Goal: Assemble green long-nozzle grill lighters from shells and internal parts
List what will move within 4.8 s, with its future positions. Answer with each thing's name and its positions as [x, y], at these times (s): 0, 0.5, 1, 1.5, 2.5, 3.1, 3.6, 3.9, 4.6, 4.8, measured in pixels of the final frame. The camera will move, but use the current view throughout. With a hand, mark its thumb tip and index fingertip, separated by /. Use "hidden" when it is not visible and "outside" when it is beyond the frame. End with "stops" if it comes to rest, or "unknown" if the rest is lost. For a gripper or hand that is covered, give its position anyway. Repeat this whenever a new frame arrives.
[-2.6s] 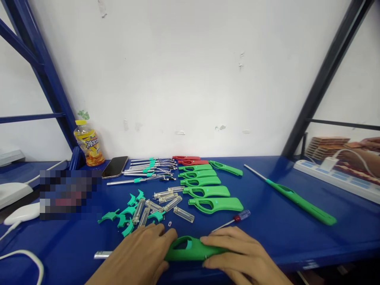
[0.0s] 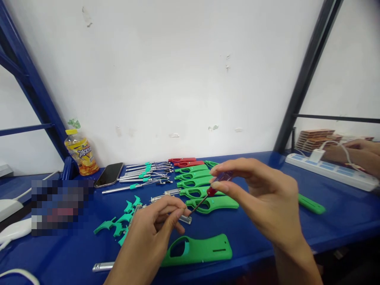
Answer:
green long-nozzle lighter: [190, 250] [190, 250] [190, 250] [190, 250] [190, 250] [190, 250] [190, 250] [190, 250] [190, 250] [204, 244]
small screwdriver with red and clear handle: [211, 192] [209, 190] [213, 186] [217, 182] [216, 181] [213, 184] [212, 189] [215, 188] [228, 213] [234, 212]
left hand: [186, 206]/[187, 213] [188, 203]/[189, 211] [191, 204]/[190, 211] [190, 200]/[190, 203] [193, 204]/[188, 202] [191, 209]/[190, 209] [197, 215]/[199, 214] [201, 216]/[202, 215] [220, 230]/[224, 223] [228, 233]/[233, 224]
right hand: [212, 182]/[215, 174] [210, 181]/[213, 174] [214, 177]/[220, 171] [216, 172]/[225, 165] [217, 170]/[222, 163] [217, 173]/[213, 163] [217, 178]/[203, 168] [221, 175]/[213, 174] [236, 201]/[215, 195] [241, 202]/[221, 196]

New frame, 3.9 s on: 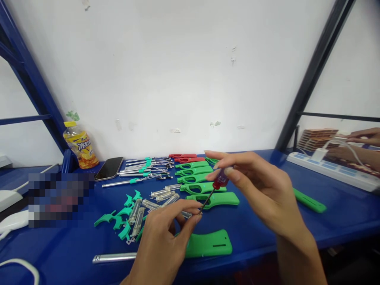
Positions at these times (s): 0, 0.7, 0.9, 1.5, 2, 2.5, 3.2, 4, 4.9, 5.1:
green long-nozzle lighter: [193, 246] [193, 246] [204, 239] [203, 243] [195, 240] [194, 235] stops
small screwdriver with red and clear handle: [217, 184] [239, 209] [247, 208] [241, 212] [219, 203] [220, 202] [221, 203] [221, 203] [221, 207] [219, 205]
left hand: [201, 212]/[202, 210] [219, 225]/[224, 219] [228, 229]/[233, 220] [217, 243]/[224, 232] [202, 243]/[207, 230] [203, 239]/[206, 229] stops
right hand: [224, 171]/[216, 169] [239, 198]/[219, 191] [244, 199]/[224, 192] [238, 205]/[223, 200] [207, 194]/[209, 195] [206, 187]/[229, 192] [209, 193]/[231, 194] [210, 188]/[231, 192] [216, 196]/[214, 196] [216, 183]/[213, 199]

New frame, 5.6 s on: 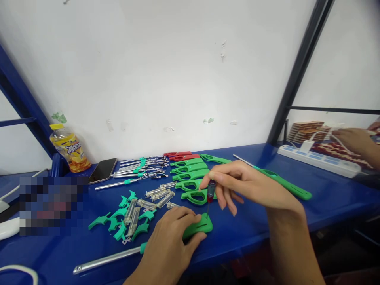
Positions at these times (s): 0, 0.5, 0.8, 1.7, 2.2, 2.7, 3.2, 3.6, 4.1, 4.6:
right hand: [206, 179]/[203, 193] [203, 195]/[207, 192] [206, 184]/[207, 197] [204, 190]/[212, 187] [204, 188]/[209, 193] [203, 193]/[213, 188] [203, 192]/[215, 186] [204, 186]/[213, 189] [203, 188]/[212, 192] [203, 182]/[204, 190]

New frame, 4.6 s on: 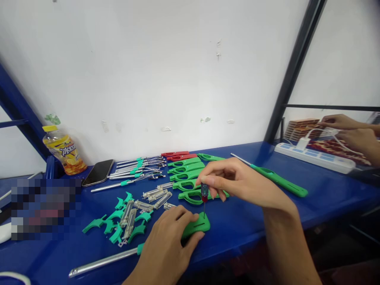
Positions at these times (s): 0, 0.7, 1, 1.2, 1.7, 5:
green long-nozzle lighter: [190, 229] [190, 228] [190, 228] [190, 228] [189, 228] [245, 172]
right hand: [198, 182]/[199, 190] [195, 186]/[209, 187] [195, 188]/[213, 186] [195, 188]/[214, 185] [195, 188]/[217, 184] [248, 161]/[258, 170]

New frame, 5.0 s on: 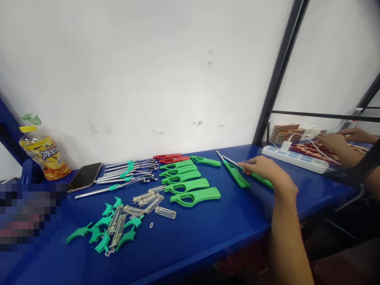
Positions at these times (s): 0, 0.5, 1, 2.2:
green lighter shell half: [206, 161] [206, 161] [206, 161] [199, 184]
right hand: [238, 164]/[247, 172] [238, 160]/[245, 168] [219, 158]/[222, 163] [214, 189]/[210, 183]

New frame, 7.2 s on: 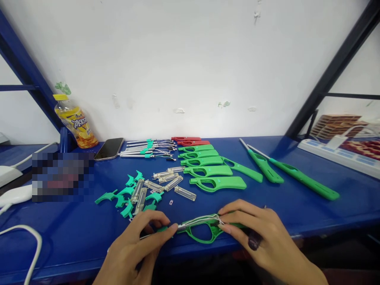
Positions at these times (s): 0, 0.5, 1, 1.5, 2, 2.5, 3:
left hand: [163, 236]/[176, 233] [163, 236]/[178, 236] [161, 236]/[176, 235] [161, 237]/[176, 237] [157, 235]/[178, 227] [159, 237]/[179, 226] [176, 234]/[193, 224]

